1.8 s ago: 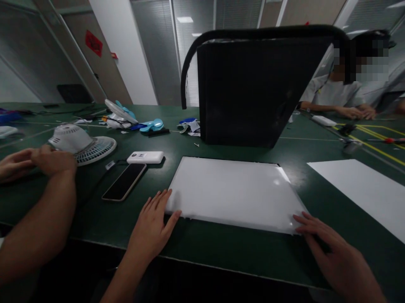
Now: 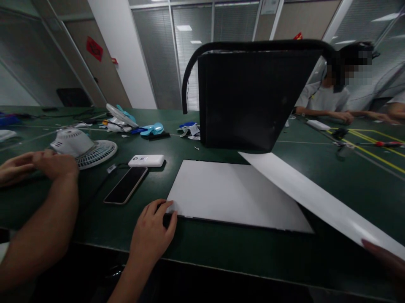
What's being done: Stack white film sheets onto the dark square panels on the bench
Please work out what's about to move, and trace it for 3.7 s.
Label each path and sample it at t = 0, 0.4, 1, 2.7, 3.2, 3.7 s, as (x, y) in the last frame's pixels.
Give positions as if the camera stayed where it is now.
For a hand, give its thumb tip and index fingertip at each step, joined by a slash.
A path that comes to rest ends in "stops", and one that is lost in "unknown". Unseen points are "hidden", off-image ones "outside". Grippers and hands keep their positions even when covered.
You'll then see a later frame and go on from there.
dark flat panel: (235, 195) (235, 195) (235, 195) (256, 203) (295, 218) (368, 217)
opaque white film sheet: hidden (237, 203) (233, 192) (255, 199) (298, 216) (372, 210)
left hand: (173, 211)/(172, 204) (174, 210)/(170, 197) (180, 211)/(174, 194) (186, 205)/(183, 201) (282, 226)/(273, 204) (364, 221)/(349, 208)

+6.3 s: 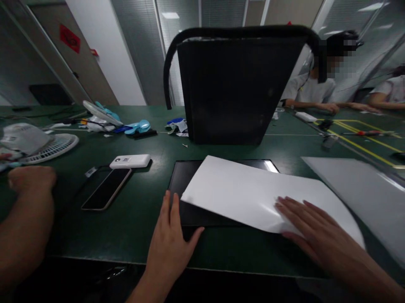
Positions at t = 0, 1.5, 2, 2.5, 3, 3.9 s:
translucent film sheet: (367, 198) (367, 198) (258, 200) (237, 191) (229, 191) (227, 188)
left hand: (196, 223)/(181, 195) (187, 224)/(185, 208) (179, 219)/(172, 197) (181, 221)/(175, 196) (180, 223)/(181, 210) (180, 224)/(185, 212)

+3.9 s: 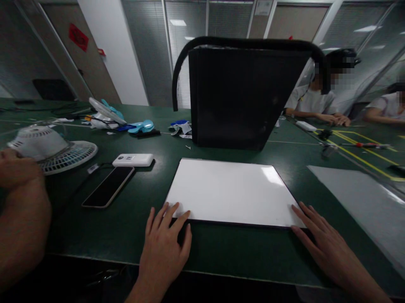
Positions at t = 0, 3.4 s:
translucent film sheet: (232, 191) (218, 193)
translucent film sheet: (366, 202) (264, 189)
left hand: (183, 226)/(188, 214) (184, 224)/(181, 199)
right hand: (296, 230)/(293, 208) (311, 250)/(299, 232)

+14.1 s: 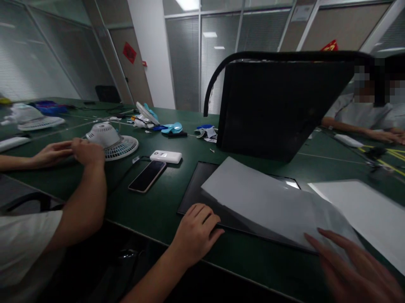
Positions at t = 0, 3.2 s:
left hand: (219, 228)/(219, 223) (200, 224)/(209, 217)
right hand: (313, 260)/(299, 235) (310, 268)/(301, 245)

